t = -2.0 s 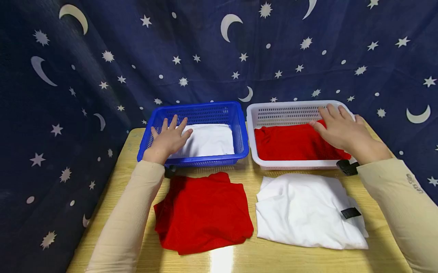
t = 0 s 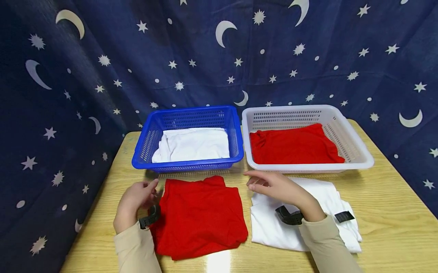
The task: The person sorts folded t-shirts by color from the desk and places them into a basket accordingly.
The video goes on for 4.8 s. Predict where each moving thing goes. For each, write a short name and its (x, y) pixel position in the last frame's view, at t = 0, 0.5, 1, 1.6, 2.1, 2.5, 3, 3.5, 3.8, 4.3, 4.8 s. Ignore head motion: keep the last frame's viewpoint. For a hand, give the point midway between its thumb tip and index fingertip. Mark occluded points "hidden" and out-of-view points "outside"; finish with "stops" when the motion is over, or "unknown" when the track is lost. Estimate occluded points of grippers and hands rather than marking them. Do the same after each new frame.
folded red t-shirt: (200, 216) (200, 216) (200, 213) (198, 213) (196, 214) (200, 211) (206, 208) (209, 208) (214, 207) (237, 196) (253, 174)
left hand: (157, 188) (164, 195) (173, 191) (168, 184) (166, 190) (182, 184) (197, 183) (197, 180) (200, 178) (209, 171) (218, 155)
right hand: (248, 183) (235, 200) (230, 198) (219, 212) (218, 211) (218, 207) (224, 200) (228, 199) (233, 196) (261, 176) (281, 155)

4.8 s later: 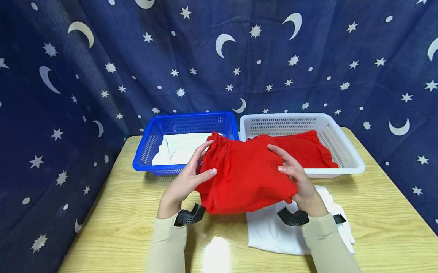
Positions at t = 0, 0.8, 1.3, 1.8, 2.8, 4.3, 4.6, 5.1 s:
folded red t-shirt: (248, 174) (263, 152) (270, 145) (278, 146) (287, 147) stops
left hand: (215, 156) (230, 134) (239, 142) (252, 141) (269, 144) (272, 150) (271, 151) (271, 154)
right hand: (275, 158) (297, 144) (304, 138) (312, 138) (312, 140) (310, 144) (310, 144) (306, 142)

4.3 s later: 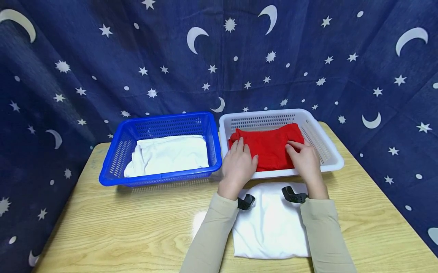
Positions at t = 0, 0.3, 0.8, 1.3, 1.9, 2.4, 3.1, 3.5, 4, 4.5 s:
folded white t-shirt with black tag: (278, 221) (278, 221) (278, 221) (278, 221) (278, 221) (278, 221) (273, 224) (270, 225) (264, 227) (259, 224)
left hand: (253, 151) (252, 153) (253, 156) (250, 168) (238, 184) (233, 199) (240, 210) (240, 217) (237, 212) (232, 202)
right hand: (292, 143) (292, 142) (287, 141) (293, 153) (320, 180) (313, 192) (301, 195) (297, 196) (299, 200) (290, 199)

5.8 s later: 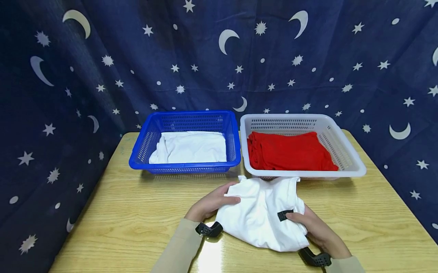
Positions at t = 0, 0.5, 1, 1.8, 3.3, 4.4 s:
folded white t-shirt with black tag: (264, 212) (264, 214) (258, 215) (238, 184) (205, 140) (193, 134)
left hand: (243, 195) (240, 192) (235, 192) (203, 164) (170, 144) (166, 136)
right hand: (288, 208) (290, 209) (282, 209) (271, 182) (237, 134) (224, 138)

